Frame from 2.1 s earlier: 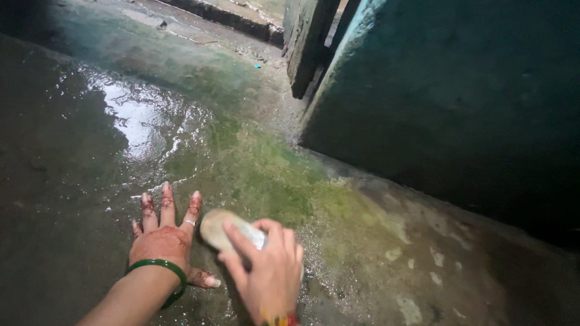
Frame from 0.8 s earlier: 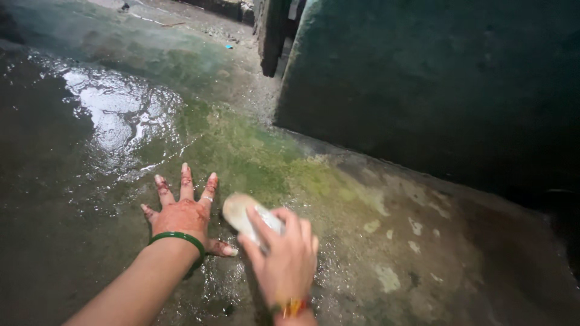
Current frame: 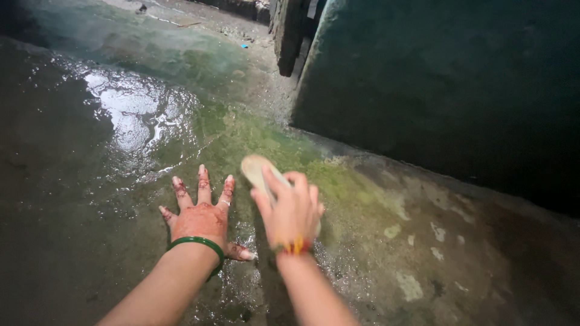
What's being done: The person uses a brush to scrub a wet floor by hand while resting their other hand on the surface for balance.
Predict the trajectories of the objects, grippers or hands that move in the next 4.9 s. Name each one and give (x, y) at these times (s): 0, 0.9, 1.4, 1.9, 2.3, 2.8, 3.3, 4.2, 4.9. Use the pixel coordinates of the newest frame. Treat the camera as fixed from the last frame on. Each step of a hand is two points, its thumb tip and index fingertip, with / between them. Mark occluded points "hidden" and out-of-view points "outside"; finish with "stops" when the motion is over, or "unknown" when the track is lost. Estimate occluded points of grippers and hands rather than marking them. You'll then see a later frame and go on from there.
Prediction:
oval wooden scrub brush: (277, 190) (269, 159) (338, 168) (406, 187) (297, 149) (393, 182) (364, 167) (437, 203) (427, 196)
left hand: (250, 264)/(230, 177) (248, 267)/(243, 180) (263, 237)/(250, 156) (264, 239)/(254, 160) (264, 238)/(256, 163) (268, 238)/(258, 160) stops
right hand: (254, 193)/(266, 169) (253, 171)/(252, 148) (324, 180)/(326, 163) (390, 187)/(391, 167) (288, 162)/(283, 145) (375, 184)/(379, 165) (352, 175)/(358, 162) (419, 196)/(430, 179) (405, 192)/(425, 174)

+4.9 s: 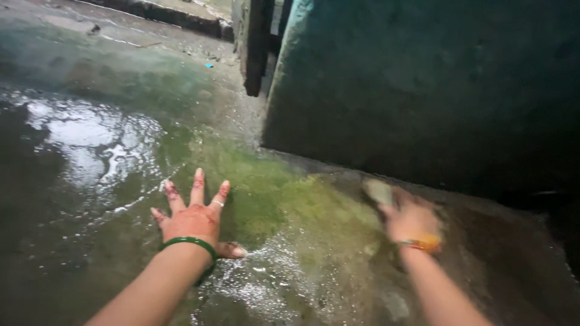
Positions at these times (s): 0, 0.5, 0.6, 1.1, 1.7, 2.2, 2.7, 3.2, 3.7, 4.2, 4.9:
oval wooden scrub brush: (401, 207) (250, 165) (282, 173) (306, 183) (412, 209) (346, 186) (265, 174) (404, 221) (373, 211) (254, 192) (253, 201)
left hand: (243, 261)/(227, 183) (245, 260)/(229, 184) (246, 258)/(231, 182) (241, 259)/(229, 182) (241, 261)/(227, 182) (243, 259)/(229, 180) (247, 250)/(231, 177) (244, 255)/(228, 177) (237, 258)/(221, 183) (233, 257)/(225, 183) (230, 255)/(224, 182)
right hand: (380, 204)/(397, 186) (228, 179)/(234, 149) (262, 182)/(268, 156) (283, 183)/(292, 159) (390, 202)/(407, 191) (330, 194)/(343, 179) (240, 182)/(247, 160) (381, 208)/(401, 205) (350, 207)/(370, 198) (238, 196)/(259, 168) (231, 205)/(257, 175)

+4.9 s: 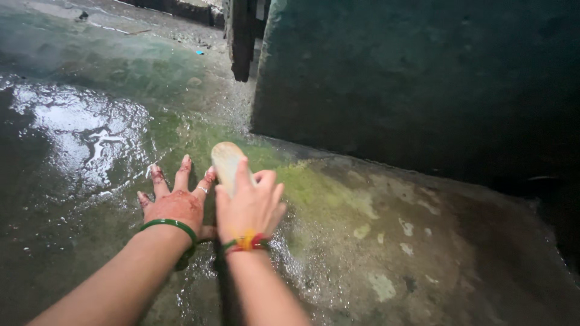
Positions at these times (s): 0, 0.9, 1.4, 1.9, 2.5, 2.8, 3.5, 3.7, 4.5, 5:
oval wooden scrub brush: (240, 186) (335, 197) (237, 188) (318, 191) (352, 202) (237, 188) (200, 205) (284, 202) (343, 220) (180, 226)
left hand: (220, 239)/(213, 169) (229, 244)/(212, 171) (220, 240)/(211, 169) (229, 240)/(211, 167) (229, 239)/(211, 167) (224, 239)/(210, 168) (184, 253)/(170, 180) (174, 263)/(151, 186) (174, 262)/(151, 186) (166, 260)/(149, 184)
right hand: (219, 190)/(244, 160) (315, 200)/(339, 178) (221, 197)/(242, 161) (297, 194)/(322, 177) (330, 200)/(359, 177) (217, 203)/(234, 166) (182, 219)/(201, 180) (266, 217)/(285, 197) (322, 222)/(348, 197) (157, 240)/(179, 197)

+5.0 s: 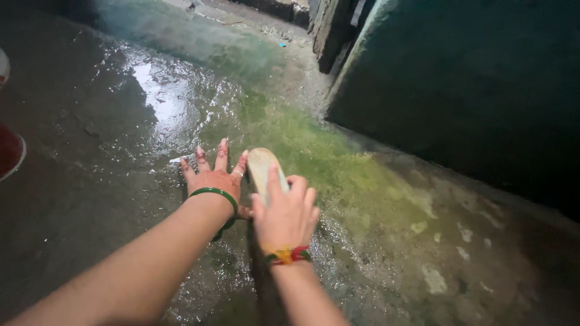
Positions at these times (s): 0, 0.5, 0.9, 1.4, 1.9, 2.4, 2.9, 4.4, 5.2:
oval wooden scrub brush: (274, 190) (377, 198) (346, 189) (280, 184) (444, 223) (352, 191) (308, 191) (287, 183) (359, 186)
left hand: (255, 218)/(246, 150) (259, 222)/(246, 154) (260, 223)/(247, 153) (255, 220)/(246, 150) (260, 219)/(247, 150) (263, 219)/(249, 152) (259, 221)/(246, 150) (259, 220)/(250, 151) (335, 217)/(335, 153)
right hand: (253, 198)/(275, 165) (358, 196)/(380, 188) (331, 197)/(348, 192) (267, 192)/(286, 164) (419, 216)/(452, 207) (336, 202)/(352, 189) (292, 203)/(310, 175) (269, 192)/(289, 165) (343, 194)/(360, 167)

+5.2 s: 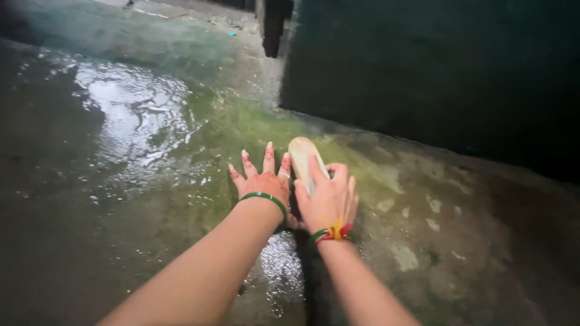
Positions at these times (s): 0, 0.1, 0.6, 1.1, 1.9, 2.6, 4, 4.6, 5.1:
oval wooden scrub brush: (316, 177) (353, 178) (372, 172) (473, 205) (492, 212) (427, 194) (348, 167) (358, 167) (473, 201)
left hand: (295, 212)/(289, 146) (301, 232)/(291, 156) (302, 235)/(295, 156) (317, 217)/(303, 149) (317, 211)/(310, 146) stops
right hand: (301, 187)/(316, 157) (335, 187)/(349, 162) (355, 173)/(383, 174) (454, 201)/(472, 189) (466, 208)/(487, 196) (408, 198)/(428, 181) (336, 175)/(345, 153) (342, 175)/(354, 150) (459, 207)/(466, 180)

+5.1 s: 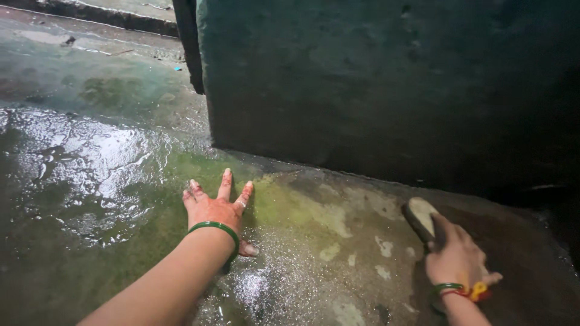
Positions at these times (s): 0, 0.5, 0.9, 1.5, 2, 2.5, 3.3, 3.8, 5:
oval wooden scrub brush: (440, 237) (328, 204) (387, 213) (451, 237) (331, 201) (373, 213) (340, 213) (463, 258) (286, 212)
right hand: (425, 244)/(431, 214) (320, 217)/(315, 191) (371, 214)/(375, 190) (430, 231)/(438, 210) (320, 214)/(322, 196) (353, 209)/(366, 186) (319, 215)/(331, 194) (432, 246)/(454, 227) (272, 228)/(280, 197)

